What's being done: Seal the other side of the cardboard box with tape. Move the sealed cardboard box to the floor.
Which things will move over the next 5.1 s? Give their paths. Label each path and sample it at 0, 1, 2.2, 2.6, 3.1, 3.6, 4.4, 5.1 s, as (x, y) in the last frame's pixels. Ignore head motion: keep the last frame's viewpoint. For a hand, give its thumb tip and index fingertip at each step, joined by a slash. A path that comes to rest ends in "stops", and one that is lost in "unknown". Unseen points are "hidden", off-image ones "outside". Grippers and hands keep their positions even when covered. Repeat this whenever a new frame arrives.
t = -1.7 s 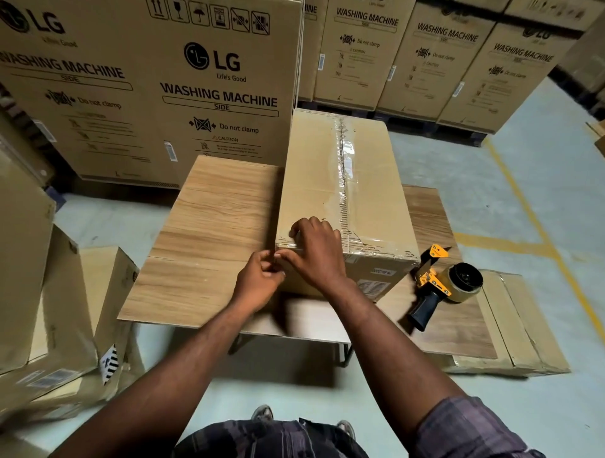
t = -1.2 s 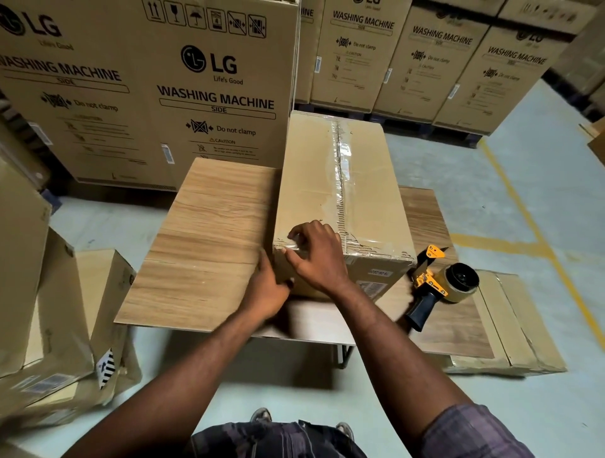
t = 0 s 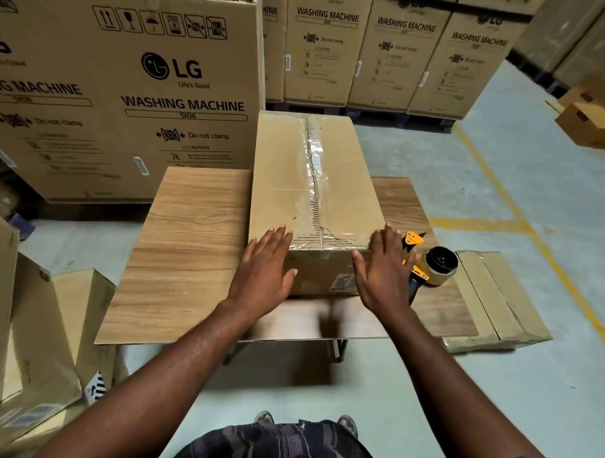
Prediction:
taped cardboard box with white label scrap: (315, 196) (315, 188) (324, 195) (345, 238) (396, 313) (580, 410) outside (602, 274)
left hand: (295, 265)/(288, 227) (281, 181)/(257, 166) (286, 160)/(276, 149) (298, 202)/(282, 183) (342, 271)/(312, 237) (557, 383)/(506, 333) outside/(604, 308) (587, 263)/(540, 249)
right hand: (357, 251)/(376, 235) (348, 174)/(365, 178) (359, 156)/(361, 166) (390, 189)/(391, 198) (464, 254)/(454, 254) outside outside outside

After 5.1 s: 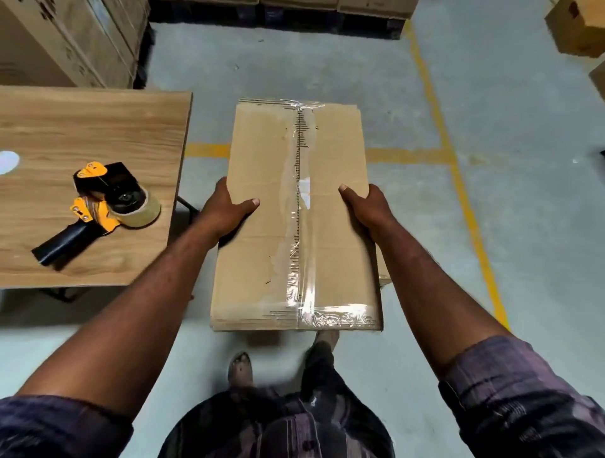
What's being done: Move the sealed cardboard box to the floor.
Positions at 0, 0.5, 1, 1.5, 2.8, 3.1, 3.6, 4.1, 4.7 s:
taped cardboard box with white label scrap: (298, 212) (304, 214) (302, 216) (300, 215) (314, 212) stops
left hand: (261, 198)/(238, 181) (278, 208)/(263, 193) (282, 214)/(269, 203) (282, 214)/(270, 203) (295, 213)/(284, 208) (295, 218)/(286, 213) (306, 244)/(294, 226) (200, 315)/(185, 287) outside
right hand: (340, 184)/(349, 189) (339, 194)/(346, 191) (327, 204)/(334, 203) (322, 206)/(334, 204) (337, 206)/(342, 205) (339, 211)/(347, 204) (319, 231)/(321, 224) (247, 288)/(249, 274) (3, 443)/(17, 419)

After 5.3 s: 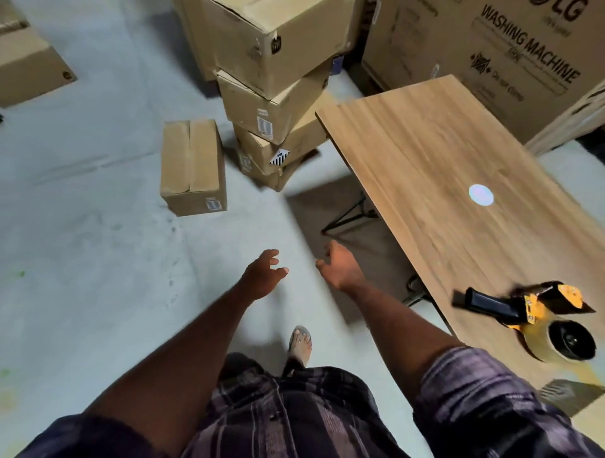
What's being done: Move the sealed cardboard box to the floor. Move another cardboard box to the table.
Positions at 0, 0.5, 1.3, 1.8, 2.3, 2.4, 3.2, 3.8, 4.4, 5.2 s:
plain brown cardboard box: (193, 165) (193, 165) (193, 165) (193, 165) (193, 165) (193, 165) (185, 148) (149, 100) (131, 136) (198, 229)
left hand: (286, 271)/(277, 255) (218, 176)/(212, 169) (127, 98)/(120, 98) (148, 122)/(146, 123) (164, 155)/(153, 149) (169, 158)/(156, 154) (161, 142)/(149, 145) (109, 91)/(98, 95) (69, 113)/(63, 116) (125, 193)/(139, 185)
right hand: (318, 261)/(325, 253) (246, 177)/(255, 173) (175, 100)/(186, 99) (186, 119)/(195, 120) (201, 149)/(216, 148) (200, 151)/(220, 151) (186, 133)/(206, 139) (155, 85)/(177, 89) (125, 114)/(160, 119) (198, 218)/(239, 230)

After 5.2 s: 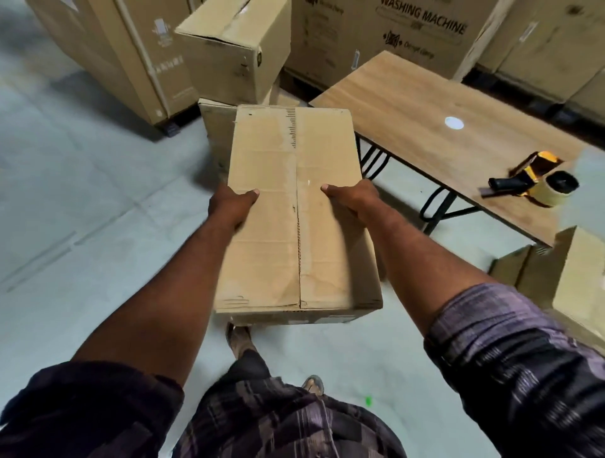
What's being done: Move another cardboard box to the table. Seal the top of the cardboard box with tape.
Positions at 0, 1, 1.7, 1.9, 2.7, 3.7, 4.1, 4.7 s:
plain brown cardboard box: (298, 210) (411, 120) (439, 87) (442, 89) (440, 69) (458, 68) (456, 62) (457, 62)
left hand: (259, 187)/(242, 189) (389, 74)/(373, 79) (425, 50)/(409, 50) (433, 50)/(416, 51) (477, 107)/(474, 75) (416, 80)/(433, 56) (428, 68)/(438, 47) (471, 86)/(486, 74)
right hand: (322, 186)/(344, 189) (449, 83)/(469, 101) (472, 69)/(494, 72) (479, 71)/(494, 72) (485, 69)/(490, 62) (479, 74)/(494, 79) (509, 73)/(535, 76) (517, 96)/(538, 94)

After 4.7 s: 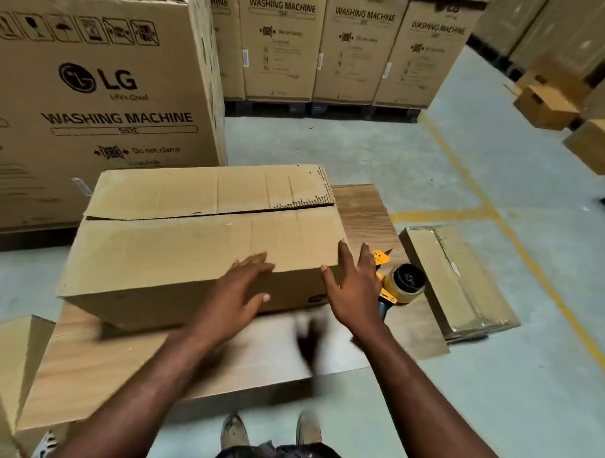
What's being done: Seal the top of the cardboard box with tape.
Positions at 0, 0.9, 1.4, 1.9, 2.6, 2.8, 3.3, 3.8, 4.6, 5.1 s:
orange and black tape dispenser: (392, 281) (393, 300) (404, 242) (344, 185) (129, 188) (128, 181) (124, 189) (129, 193) (126, 194) (188, 194)
left hand: (267, 297)/(273, 267) (394, 351)/(399, 349) (378, 250)/(386, 255) (292, 197)/(301, 201) (92, 226)/(92, 216) (66, 215)/(61, 201) (73, 211)/(53, 192) (100, 231)/(110, 236) (80, 236)/(83, 213) (100, 224)/(99, 200)
right hand: (325, 266)/(341, 242) (391, 298)/(389, 322) (409, 241)/(394, 264) (347, 215)/(346, 232) (137, 221)/(150, 208) (132, 209)/(157, 199) (133, 209)/(154, 194) (136, 213)/(157, 202) (136, 216)/(157, 205) (201, 216)/(211, 208)

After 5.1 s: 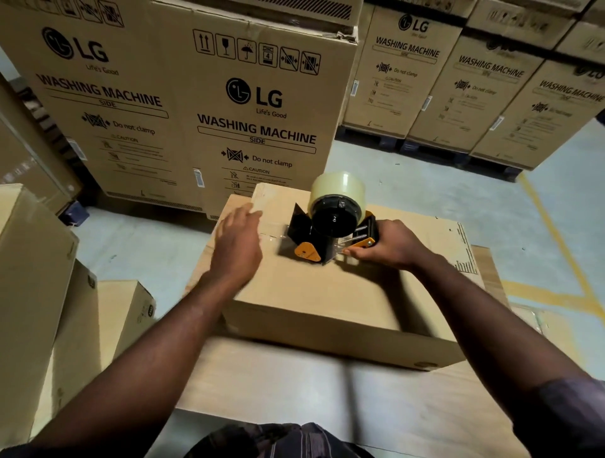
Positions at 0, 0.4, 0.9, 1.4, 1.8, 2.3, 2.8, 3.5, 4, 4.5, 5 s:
orange and black tape dispenser: (331, 223) (354, 229) (414, 244) (495, 259) (514, 262) (546, 274) (564, 281) (546, 282) (526, 319) (564, 337) (564, 337)
left hand: (256, 234)/(260, 212) (297, 256)/(292, 228) (354, 273)/(339, 274) (368, 273)/(353, 244) (419, 284)/(405, 253) (491, 302)/(462, 277) (511, 313)/(469, 260) (502, 305)/(474, 260) (498, 308)/(473, 261) (484, 288)/(472, 262) (471, 283)/(471, 261)
right hand: (348, 251)/(361, 246) (362, 257)/(374, 250) (407, 266)/(418, 260) (468, 280)/(466, 264) (480, 284)/(475, 268) (499, 296)/(502, 289) (524, 306)/(529, 300) (524, 304)/(528, 301) (503, 315)/(499, 345) (504, 261)/(475, 273) (477, 266)/(460, 269)

